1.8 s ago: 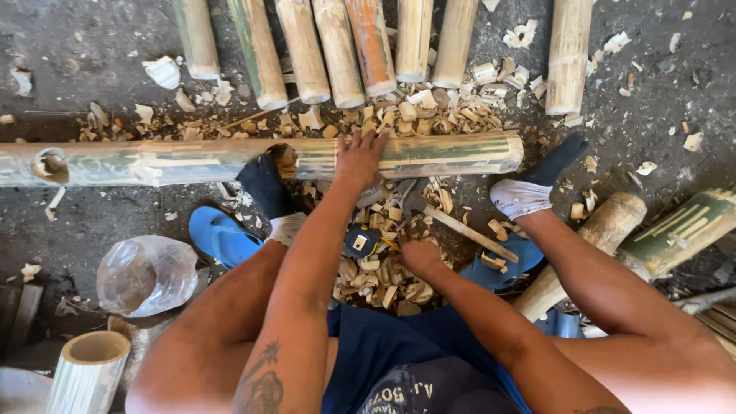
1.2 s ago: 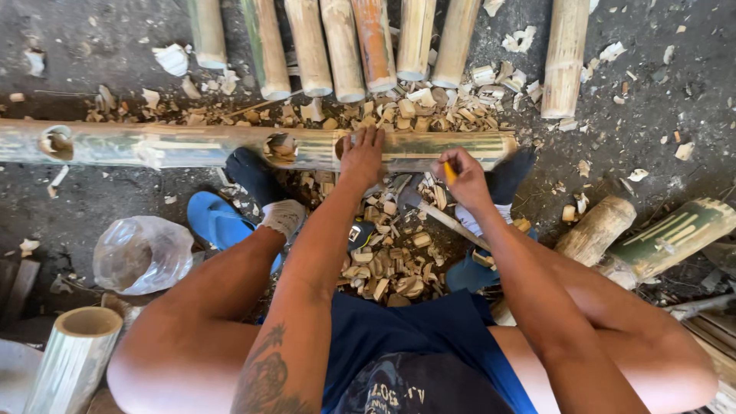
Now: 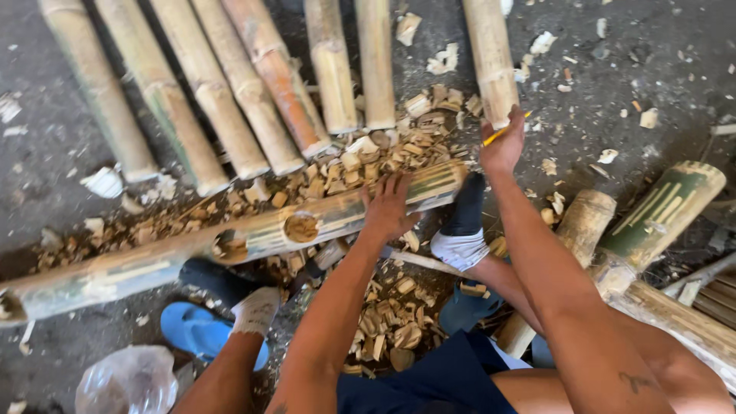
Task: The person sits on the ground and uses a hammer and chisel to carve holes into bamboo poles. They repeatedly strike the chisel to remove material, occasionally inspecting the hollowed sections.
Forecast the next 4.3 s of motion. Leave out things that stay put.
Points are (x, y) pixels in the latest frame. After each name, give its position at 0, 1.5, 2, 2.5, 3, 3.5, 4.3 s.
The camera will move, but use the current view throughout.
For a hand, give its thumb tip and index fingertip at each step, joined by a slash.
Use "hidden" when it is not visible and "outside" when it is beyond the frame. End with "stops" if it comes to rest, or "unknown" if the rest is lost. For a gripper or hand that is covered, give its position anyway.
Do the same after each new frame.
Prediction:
long bamboo pole with holes: (230, 244) (205, 240) stops
yellow pencil: (504, 130) (419, 288) (388, 238) hidden hidden hidden (412, 247)
short pale bamboo tube: (491, 55) (417, 243) (415, 248) (431, 235) (429, 231) (425, 212) (439, 215)
left hand: (417, 218)/(406, 177) (495, 305)/(379, 166) (457, 259)/(394, 160) (464, 270)/(409, 159) (453, 271)/(396, 155) (449, 250)/(401, 153) (443, 248)/(401, 159)
right hand: (488, 123)/(516, 106) (388, 280)/(397, 231) (381, 220)/(377, 196) (375, 219)/(369, 199) (378, 214)/(375, 196) (379, 208)/(377, 194) (401, 228)/(401, 217)

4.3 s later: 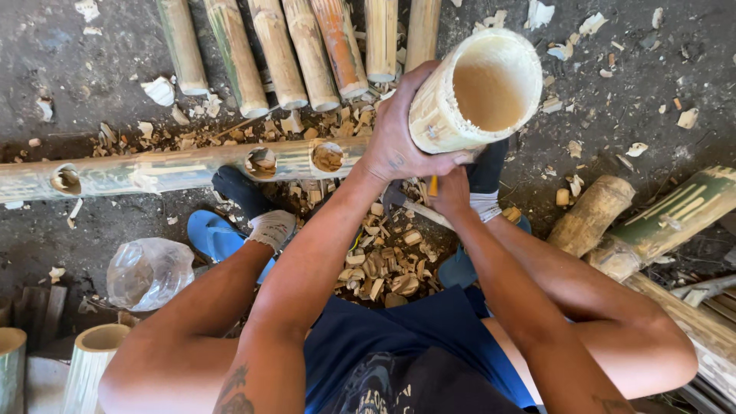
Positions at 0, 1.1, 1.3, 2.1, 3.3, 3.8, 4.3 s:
yellow pencil: (434, 184) (407, 189) hidden hidden hidden (458, 133) (509, 93)
short pale bamboo tube: (466, 101) (467, 108) (454, 114) (356, 33) outside outside (498, 28)
left hand: (464, 156)/(439, 63) (470, 169)/(451, 76) (473, 168)/(453, 74) (468, 146)/(437, 50) (456, 64)/outside (484, 77)/outside (430, 88)/(422, 72)
right hand: (425, 170)/(427, 161) (400, 183)/(402, 182) (418, 174)/(421, 160) (433, 143)/(436, 130) (416, 120)/(413, 116) (447, 128)/(442, 125) (471, 90)/(501, 79)

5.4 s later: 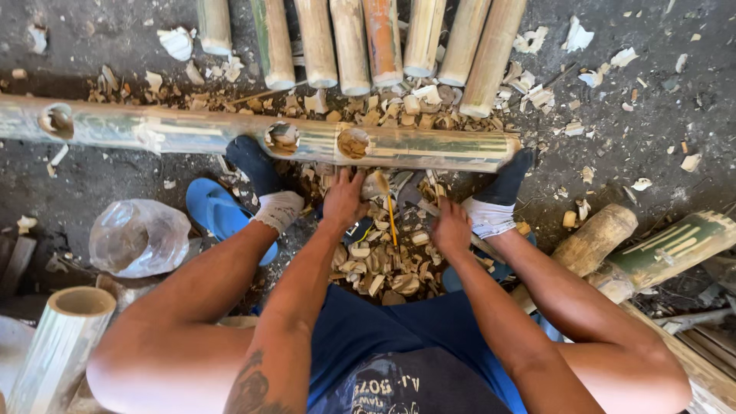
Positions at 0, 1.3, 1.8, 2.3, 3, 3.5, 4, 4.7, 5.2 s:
wooden-handled chisel: hidden (370, 118) (380, 115) (379, 134) (366, 146) (360, 141) (366, 142) (370, 131) (365, 138)
claw hammer with wooden handle: (437, 213) (482, 200) (479, 197) (476, 108) (379, 161) (370, 154) (381, 155) (400, 137) (469, 196)
left hand: (365, 206)/(365, 174) (380, 106)/(369, 92) (396, 103)/(390, 91) (401, 140)/(389, 115) (393, 128)/(385, 115) (376, 128)/(372, 110) (389, 126)/(389, 114) (402, 132)/(392, 120) (368, 120)/(364, 117)
right hand: (437, 220)/(438, 198) (479, 175)/(472, 181) (472, 175)/(471, 181) (475, 147)/(489, 113) (383, 152)/(384, 134) (368, 156)/(386, 139) (395, 151)/(395, 139) (421, 165)/(430, 152) (457, 184)/(462, 196)

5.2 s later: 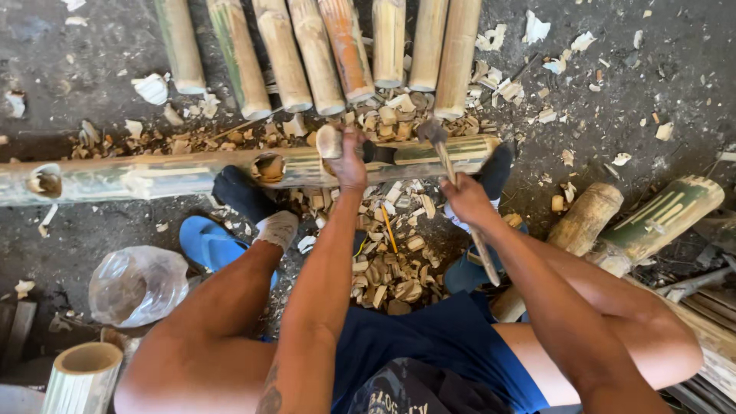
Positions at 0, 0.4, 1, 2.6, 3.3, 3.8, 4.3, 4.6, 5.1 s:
wooden-handled chisel: (350, 147) (365, 105) (445, 101) (488, 133) (485, 136) (482, 135) (455, 200) (436, 87) (361, 116)
claw hammer with wooden handle: (455, 190) (458, 193) (461, 199) (688, 161) (695, 186) (713, 182) (508, 195) (503, 201) (482, 203)
left hand: (350, 131)/(346, 128) (373, 83)/(377, 87) (472, 99)/(459, 68) (486, 160)/(492, 122) (479, 161)/(485, 130) (478, 160)/(483, 122) (454, 207)/(468, 185) (464, 91)/(445, 72) (374, 98)/(360, 89)
right hand: (443, 180)/(449, 191) (447, 188)/(450, 197) (451, 194)/(452, 204) (701, 169)/(680, 156) (627, 166)/(629, 166) (651, 159)/(655, 155) (498, 196)/(500, 194) (490, 205)/(493, 202) (468, 206)/(472, 204)

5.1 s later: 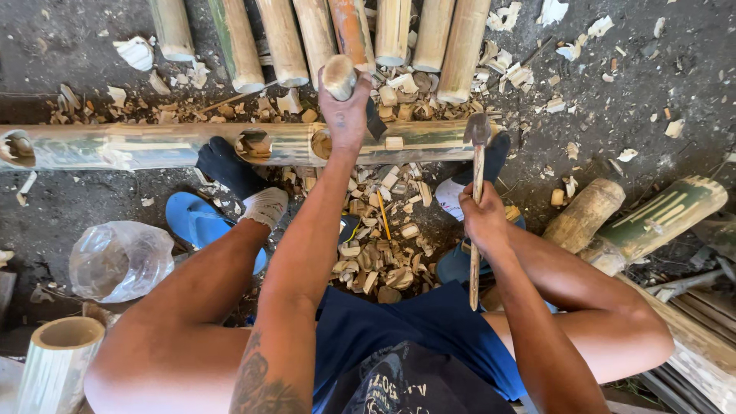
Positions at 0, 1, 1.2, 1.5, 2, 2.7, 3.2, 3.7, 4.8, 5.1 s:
wooden-handled chisel: (351, 94) (357, 118) (356, 130) (354, 129) (344, 130) (350, 127) (374, 86) (446, 73) (484, 115) (491, 114)
claw hammer with wooden handle: (477, 193) (464, 86) (398, 137) (344, 113) (287, 100) (380, 132) (464, 186) (505, 201) (718, 200) (534, 157)
left hand: (366, 74)/(350, 63) (389, 113)/(371, 89) (383, 121)/(366, 104) (380, 122)/(371, 111) (364, 119)/(360, 105) (375, 117)/(361, 105) (395, 75)/(390, 66) (469, 78)/(451, 39) (484, 137)/(487, 100) (483, 139)/(492, 103)
right hand: (462, 196)/(466, 194) (475, 136)/(482, 96) (416, 148)/(417, 123) (386, 146)/(382, 119) (352, 133)/(341, 109) (402, 139)/(402, 126) (462, 194)/(463, 186) (492, 210)/(495, 203) (719, 160)/(712, 152) (527, 169)/(533, 161)

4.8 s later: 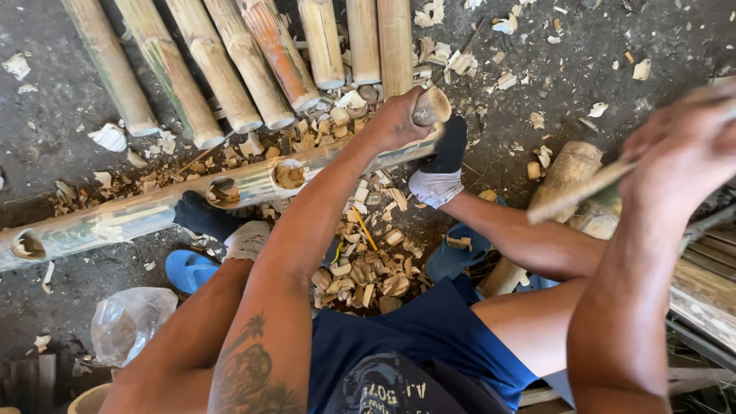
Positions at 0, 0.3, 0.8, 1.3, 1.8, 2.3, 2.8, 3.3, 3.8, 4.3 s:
wooden-handled chisel: (425, 110) (434, 106) (432, 114) (429, 107) (429, 115) (416, 136) (296, 147) (303, 164) (303, 167) (308, 158)
claw hammer with wooden handle: (655, 152) (481, 141) (476, 161) (466, 160) (459, 166) (469, 190) (446, 189) (448, 188) (366, 142) (241, 145)
left hand: (431, 131)/(426, 94) (432, 133)/(433, 95) (433, 131)/(438, 92) (428, 134)/(434, 102) (426, 138)/(426, 101) (416, 147)/(415, 117) (306, 137)/(277, 115) (317, 157)/(300, 149) (320, 154)/(301, 149) (327, 147)/(304, 142)
right hand: (645, 110)/(638, 104) (477, 155)/(482, 145) (479, 159)/(482, 151) (475, 161)/(477, 149) (454, 170)/(458, 163) (459, 196)/(461, 189) (436, 195)/(437, 189) (435, 195)/(438, 189) (395, 187)/(391, 170) (311, 179)/(297, 158)

